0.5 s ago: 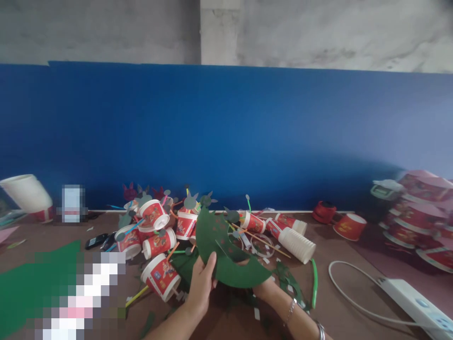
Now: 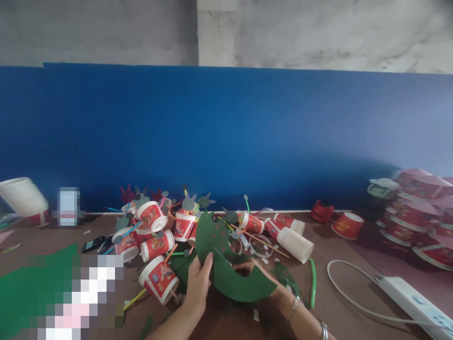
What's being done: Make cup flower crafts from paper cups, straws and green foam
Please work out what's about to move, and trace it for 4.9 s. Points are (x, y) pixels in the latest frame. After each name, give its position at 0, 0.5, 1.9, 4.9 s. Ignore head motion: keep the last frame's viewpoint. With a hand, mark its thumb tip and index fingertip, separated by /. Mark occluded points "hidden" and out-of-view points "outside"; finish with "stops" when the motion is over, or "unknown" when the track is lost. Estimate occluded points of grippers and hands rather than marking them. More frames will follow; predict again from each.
green foam cutout with red spots: (222, 240) (225, 242) (228, 246) (230, 246)
curved green foam piece: (233, 285) (238, 290) (247, 294) (250, 282)
left hand: (213, 254)/(214, 246) (217, 256)/(218, 250) (218, 256)/(218, 262) (212, 255)/(211, 257)

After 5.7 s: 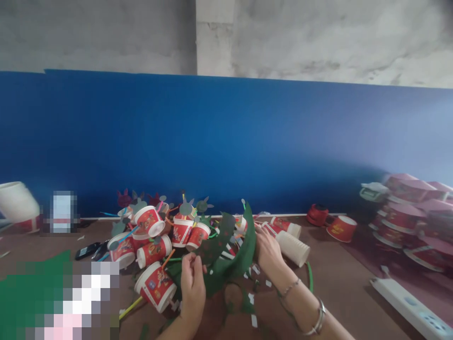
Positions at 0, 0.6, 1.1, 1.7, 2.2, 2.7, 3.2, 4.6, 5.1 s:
black-handled scissors: hidden (256, 224) (259, 223) (236, 247) (232, 260) stops
green foam cutout with red spots: (217, 241) (227, 243) (226, 223) (198, 250) (196, 247) (200, 247) (200, 249) (197, 246) (199, 241)
curved green foam piece: (239, 263) (226, 301) stops
left hand: (197, 257)/(198, 258) (203, 256)/(203, 258) (260, 328)/(263, 322) (218, 250)/(221, 249) (217, 248)/(220, 253) (219, 251)/(222, 256) (219, 250)/(222, 249) (219, 249)/(222, 257) (219, 249)/(219, 260)
right hand: (259, 238)/(251, 232) (246, 228)/(246, 222) (250, 222)/(255, 219) (226, 244)/(230, 242) (223, 263)/(223, 266) (222, 263)/(223, 267) stops

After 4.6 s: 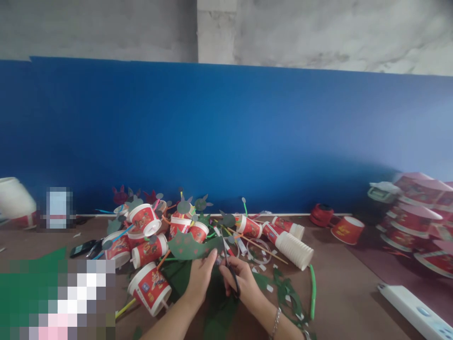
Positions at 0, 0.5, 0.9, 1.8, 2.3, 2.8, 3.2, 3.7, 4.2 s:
black-handled scissors: (229, 264) (228, 265) (228, 265) (229, 263) (239, 255) (240, 256) (228, 267) (226, 270) (225, 271)
green foam cutout with red spots: (193, 246) (196, 241) (195, 240) (195, 238) (211, 241) (228, 230) (211, 218) (233, 228) (234, 231)
left hand: (216, 250)/(220, 258) (216, 250)/(217, 261) (215, 250)/(215, 261) (214, 249)/(211, 262) (226, 260)/(228, 265) (223, 253)/(221, 258) (210, 245)/(208, 244) (213, 246)/(212, 253) (215, 247)/(213, 255)
right hand: (219, 265)/(221, 273) (219, 267)/(220, 272) (219, 266)/(221, 273) (219, 265)/(222, 273) (229, 256)/(232, 261) (229, 256)/(231, 261) (217, 274)/(221, 275) (216, 279)/(218, 279) (217, 279)/(218, 279)

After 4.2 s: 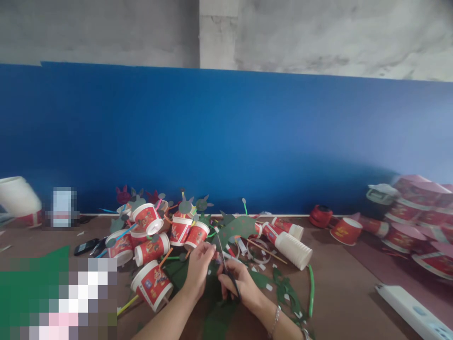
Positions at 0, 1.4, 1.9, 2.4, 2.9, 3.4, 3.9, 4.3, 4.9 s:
green foam cutout with red spots: (234, 230) (237, 234) (236, 235) (241, 237) (242, 240) (246, 246) (245, 246) (247, 252) (247, 251)
left hand: (215, 246)/(214, 254) (218, 248)/(215, 257) (219, 249)/(214, 259) (219, 250)/(214, 257) (220, 252)/(215, 258) stops
right hand: (217, 277)/(219, 277) (216, 274)/(220, 278) (218, 273)/(221, 277) (221, 273)/(224, 279) (221, 275)/(225, 280) (225, 275)/(227, 282) (225, 276)/(228, 283) (227, 279)/(230, 284) (225, 273)/(226, 272)

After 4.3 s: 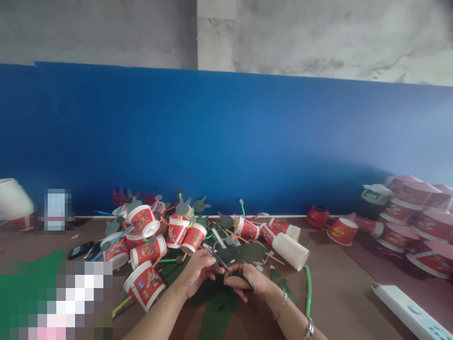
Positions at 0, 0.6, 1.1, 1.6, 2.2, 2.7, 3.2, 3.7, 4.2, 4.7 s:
black-handled scissors: (229, 271) (229, 269) (239, 255) (238, 256) (223, 269) (224, 266) stops
green foam cutout with red spots: (244, 253) (245, 252) (238, 241) (222, 238) (195, 244) stops
left hand: (217, 259)/(214, 261) (217, 255)/(211, 257) (225, 268)/(218, 268) (225, 259)/(221, 263) (215, 248)/(208, 267) (218, 250)/(215, 269) (219, 251)/(217, 270) (218, 251)/(216, 268) (220, 252)/(220, 263) (219, 250)/(216, 263)
right hand: (224, 281)/(228, 286) (223, 275)/(224, 274) (229, 255)/(233, 255) (227, 261)/(229, 255) (211, 275)/(215, 278) (213, 272)/(216, 277) (215, 272)/(217, 276) (215, 269)/(219, 277) (215, 269)/(218, 274) (217, 267)/(219, 273)

